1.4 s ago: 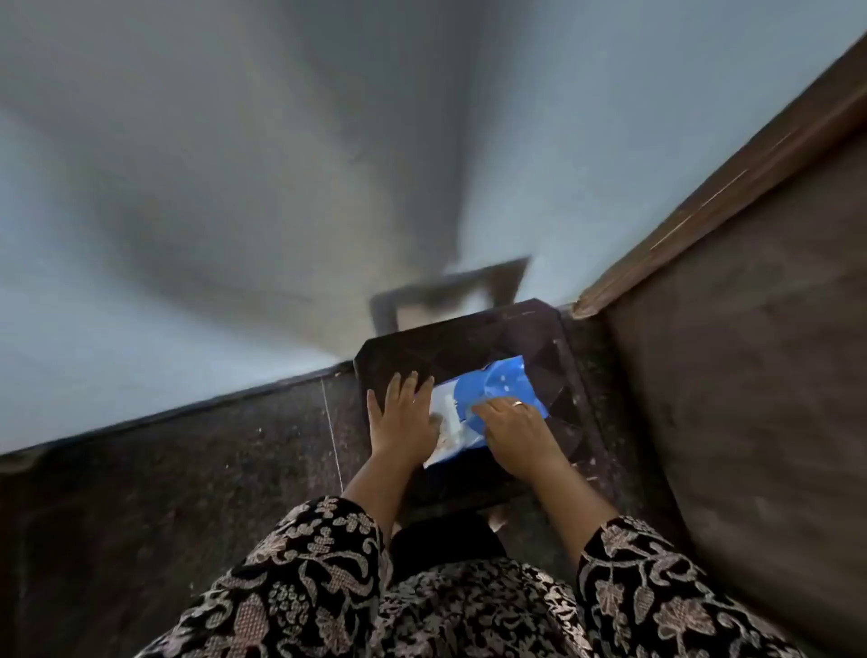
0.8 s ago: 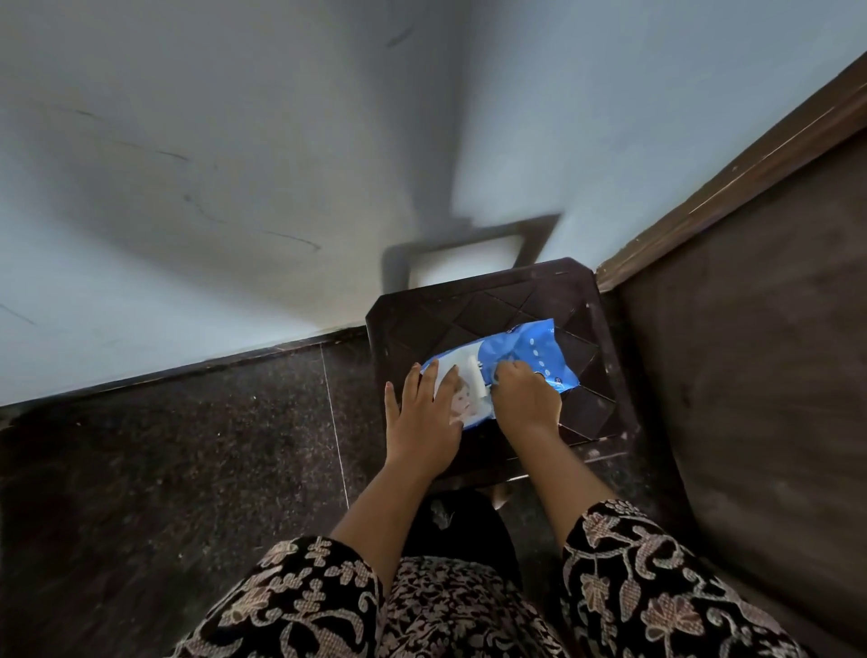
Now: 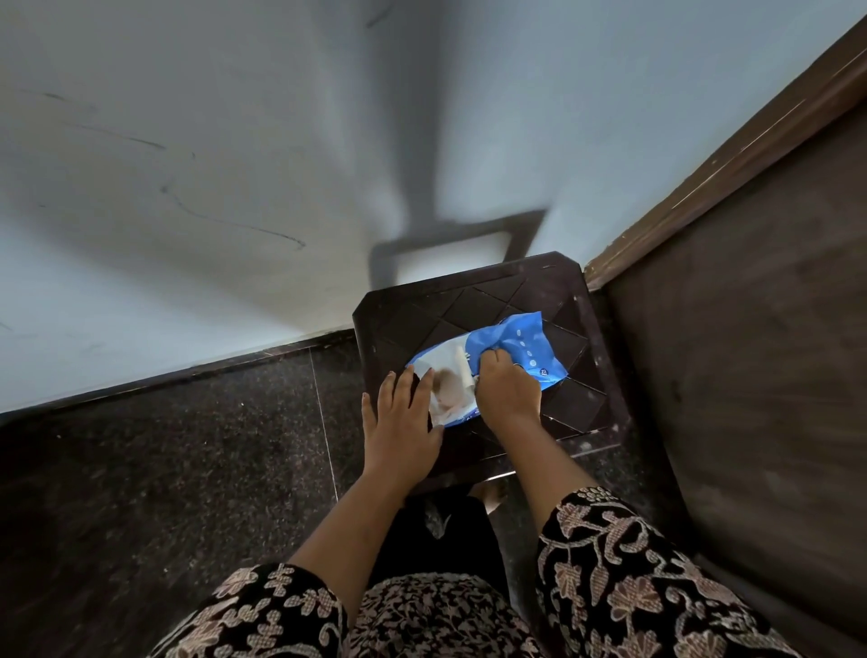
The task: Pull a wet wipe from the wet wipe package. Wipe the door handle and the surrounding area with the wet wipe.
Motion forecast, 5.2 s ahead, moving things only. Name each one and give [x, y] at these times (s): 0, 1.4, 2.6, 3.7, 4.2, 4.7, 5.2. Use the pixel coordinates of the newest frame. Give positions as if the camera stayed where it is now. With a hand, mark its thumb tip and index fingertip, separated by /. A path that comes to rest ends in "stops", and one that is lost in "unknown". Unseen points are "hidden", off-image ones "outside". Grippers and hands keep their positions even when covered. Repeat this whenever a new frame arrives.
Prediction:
white wet wipe: hidden [600, 360] outside outside hidden outside outside
left hand: [441, 418]/[426, 363] [621, 317]/[591, 349] unknown
right hand: [489, 370]/[488, 359] [728, 258]/[729, 269] unknown

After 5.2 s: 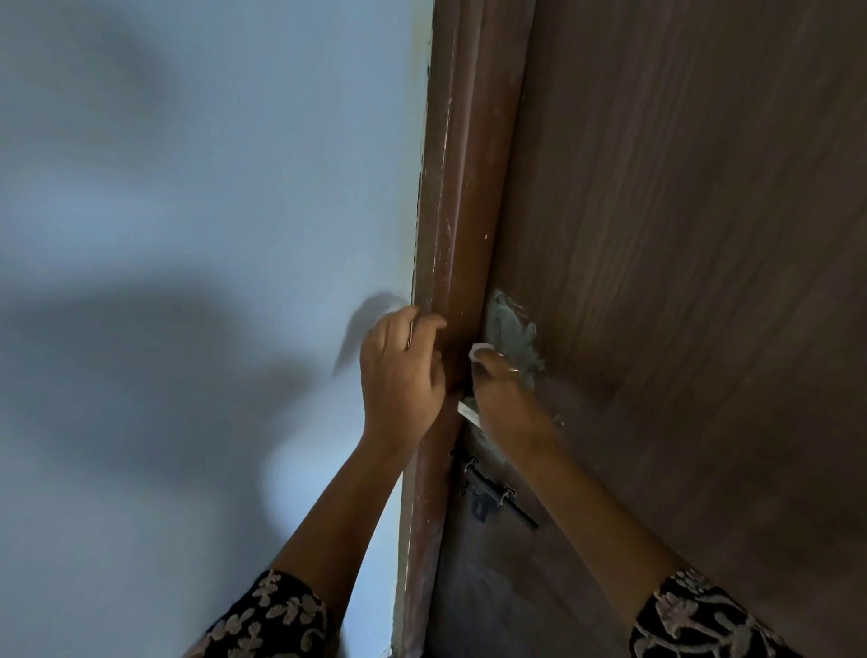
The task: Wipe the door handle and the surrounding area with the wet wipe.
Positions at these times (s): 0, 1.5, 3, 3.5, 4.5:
white wet wipe: [481, 354] [499, 375] [463, 400] [470, 390] hidden
left hand: [430, 352]/[436, 326] [459, 289]/[442, 219] [457, 290]/[441, 223] [441, 355]/[426, 296] [429, 366]/[423, 306]
right hand: [475, 388]/[475, 364] [505, 430]/[504, 420] [483, 406]/[456, 397] [479, 405]/[452, 390] [458, 409]/[458, 416]

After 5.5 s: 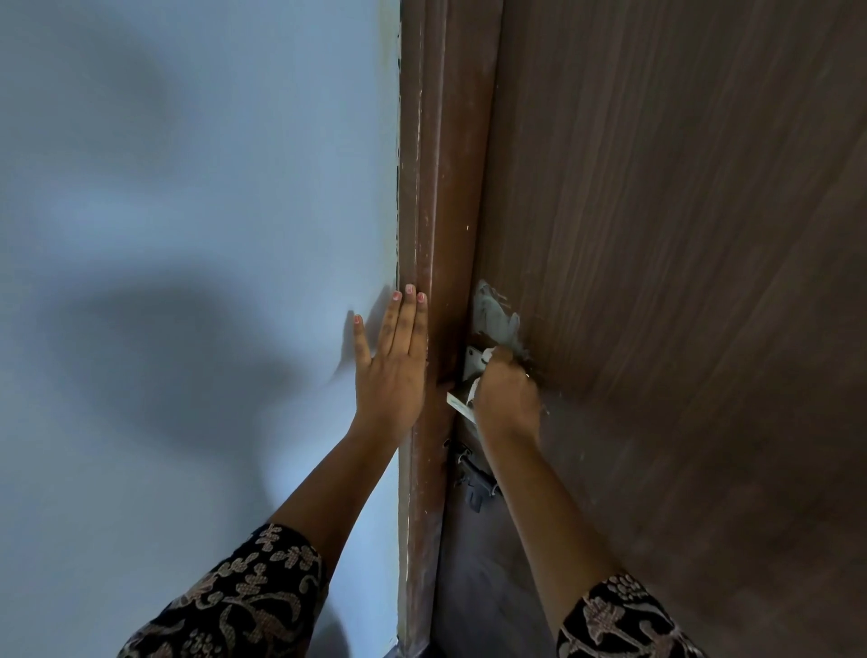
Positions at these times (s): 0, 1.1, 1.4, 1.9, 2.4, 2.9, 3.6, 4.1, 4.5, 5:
white wet wipe: [481, 373] [470, 399] [461, 405] [472, 430] [467, 395] [449, 395] [449, 389] [465, 415] [468, 416] [487, 426]
left hand: [408, 355]/[408, 297] [408, 357]/[407, 295] [406, 358]/[408, 295] [407, 357]/[410, 294] [405, 379]/[408, 325] [409, 425]/[409, 364] [382, 456]/[390, 392] [400, 463]/[407, 395] [413, 463]/[417, 394] [448, 454]/[453, 392]
right hand: [488, 369]/[496, 361] [477, 391]/[477, 384] [469, 396]/[470, 382] [487, 409]/[475, 411] [467, 434]/[458, 393] [463, 446]/[459, 426] [471, 432]/[468, 426] [486, 454]/[480, 456] [492, 453]/[480, 441] [503, 465]/[485, 427]

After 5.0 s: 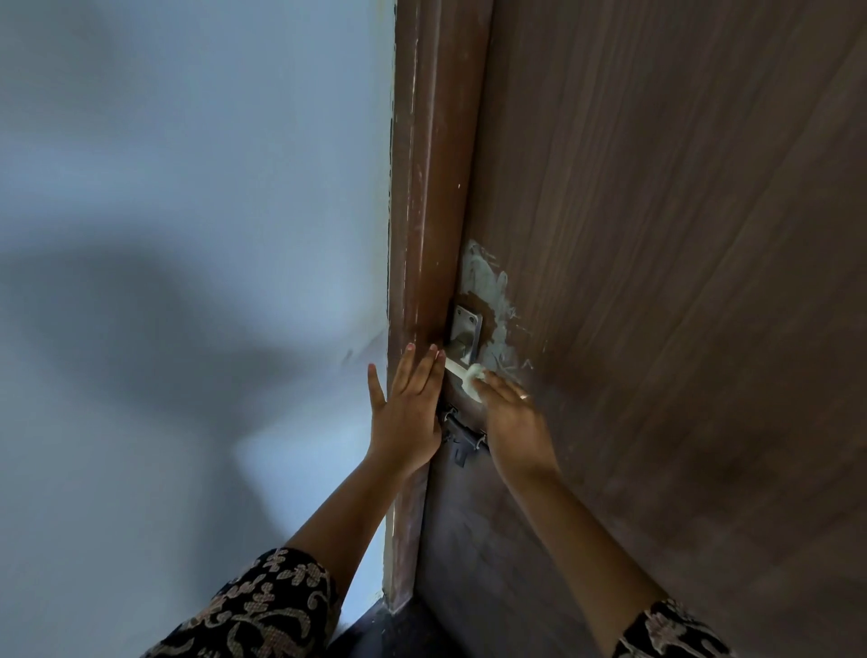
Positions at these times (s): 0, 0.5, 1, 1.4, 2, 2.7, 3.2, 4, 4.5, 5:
white wet wipe: [474, 381] [495, 399] [458, 366] [459, 364] [478, 375] [458, 352] [455, 396] [463, 375] stops
left hand: [436, 408]/[441, 349] [438, 415]/[447, 349] [428, 408]/[445, 346] [417, 419]/[423, 351] [439, 409]/[430, 349] [428, 416]/[421, 351] [436, 419]/[435, 367] [437, 373]/[449, 360] [435, 374]/[447, 370] [452, 383]/[464, 384]
right hand: [488, 417]/[472, 381] [488, 400]/[483, 404] [474, 368]/[467, 365] [457, 355]/[457, 377] [490, 373]/[501, 373] [472, 358]/[472, 346] [468, 349]/[470, 363] [514, 361]/[458, 363] [500, 371]/[446, 374] [508, 375]/[457, 383]

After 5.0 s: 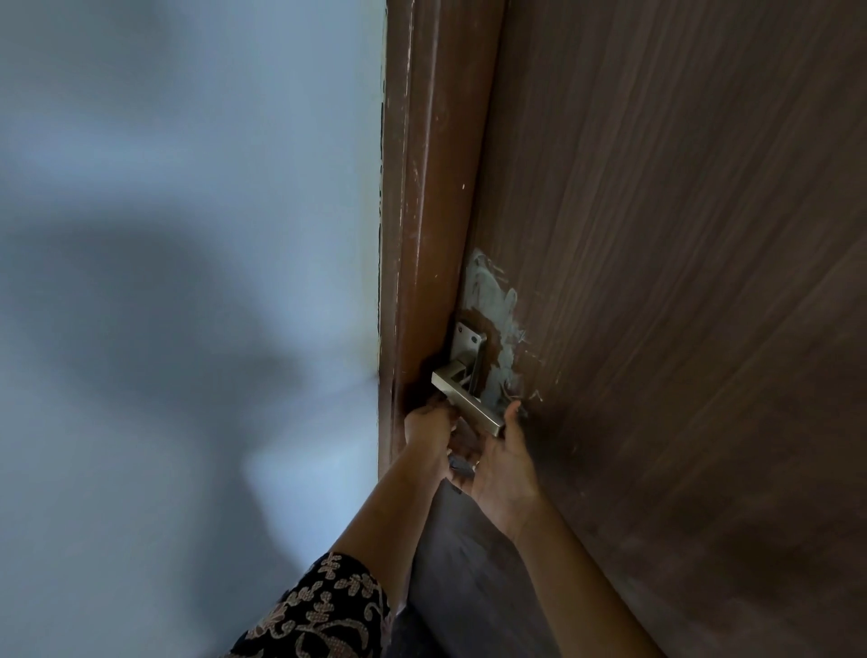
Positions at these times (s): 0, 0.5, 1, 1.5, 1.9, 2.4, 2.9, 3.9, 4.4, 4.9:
white wet wipe: [467, 393] [475, 393] [474, 405] [470, 395] [466, 387] [479, 383] [461, 382] [486, 417] [520, 390] [483, 260]
left hand: [450, 406]/[463, 408] [461, 407]/[479, 411] [457, 412]/[470, 417] [435, 396]/[452, 382] [440, 392]/[453, 386] [483, 416]/[499, 410] [457, 416]/[458, 408] [467, 401]/[483, 409] [444, 398]/[444, 390] [424, 356]/[418, 342]
right hand: [514, 405]/[456, 409] [527, 390]/[473, 382] [517, 404]/[460, 408] [466, 409]/[438, 409] [495, 401]/[454, 400] [515, 390]/[475, 379] [448, 386]/[459, 381] [488, 405]/[497, 412] [532, 378]/[538, 384] [487, 311]/[493, 256]

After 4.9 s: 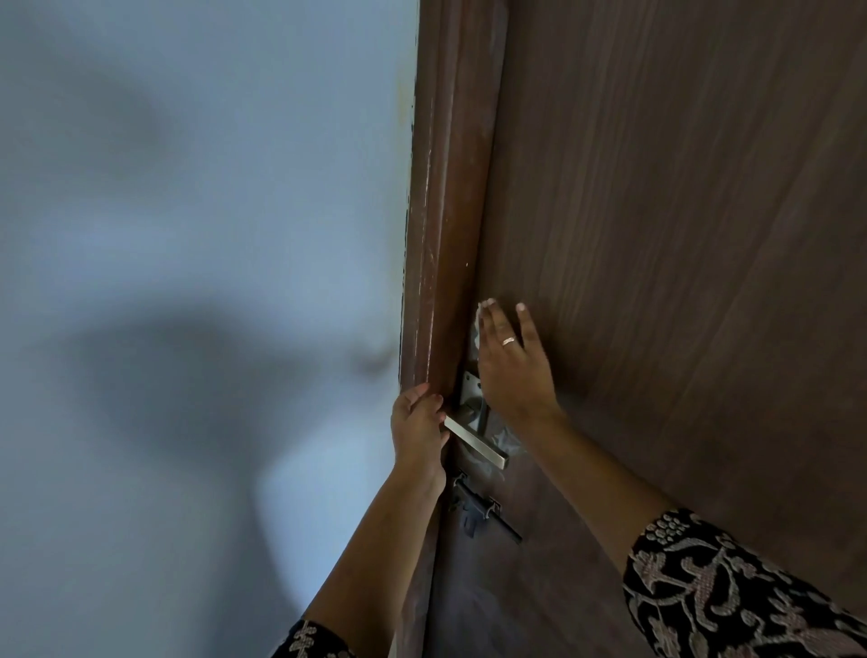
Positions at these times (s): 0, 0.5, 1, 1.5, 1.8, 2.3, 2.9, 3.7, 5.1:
white wet wipe: [484, 320] [470, 351] [470, 352] [501, 346] [492, 343] [504, 373] [510, 389] [518, 411] [511, 457]
left hand: [439, 398]/[434, 387] [433, 399]/[424, 390] [413, 407]/[407, 396] [397, 427]/[392, 418] [420, 429]/[413, 418] [411, 435]/[409, 426] [423, 443]/[423, 432] [421, 456]/[423, 442] [413, 447]/[416, 444]
right hand: [489, 361]/[492, 317] [468, 404]/[459, 350] [472, 399]/[458, 350] [520, 383]/[512, 375] [492, 390]/[479, 343] [490, 433]/[485, 376] [497, 443]/[496, 389] [512, 469]/[505, 411] [473, 488]/[477, 444]

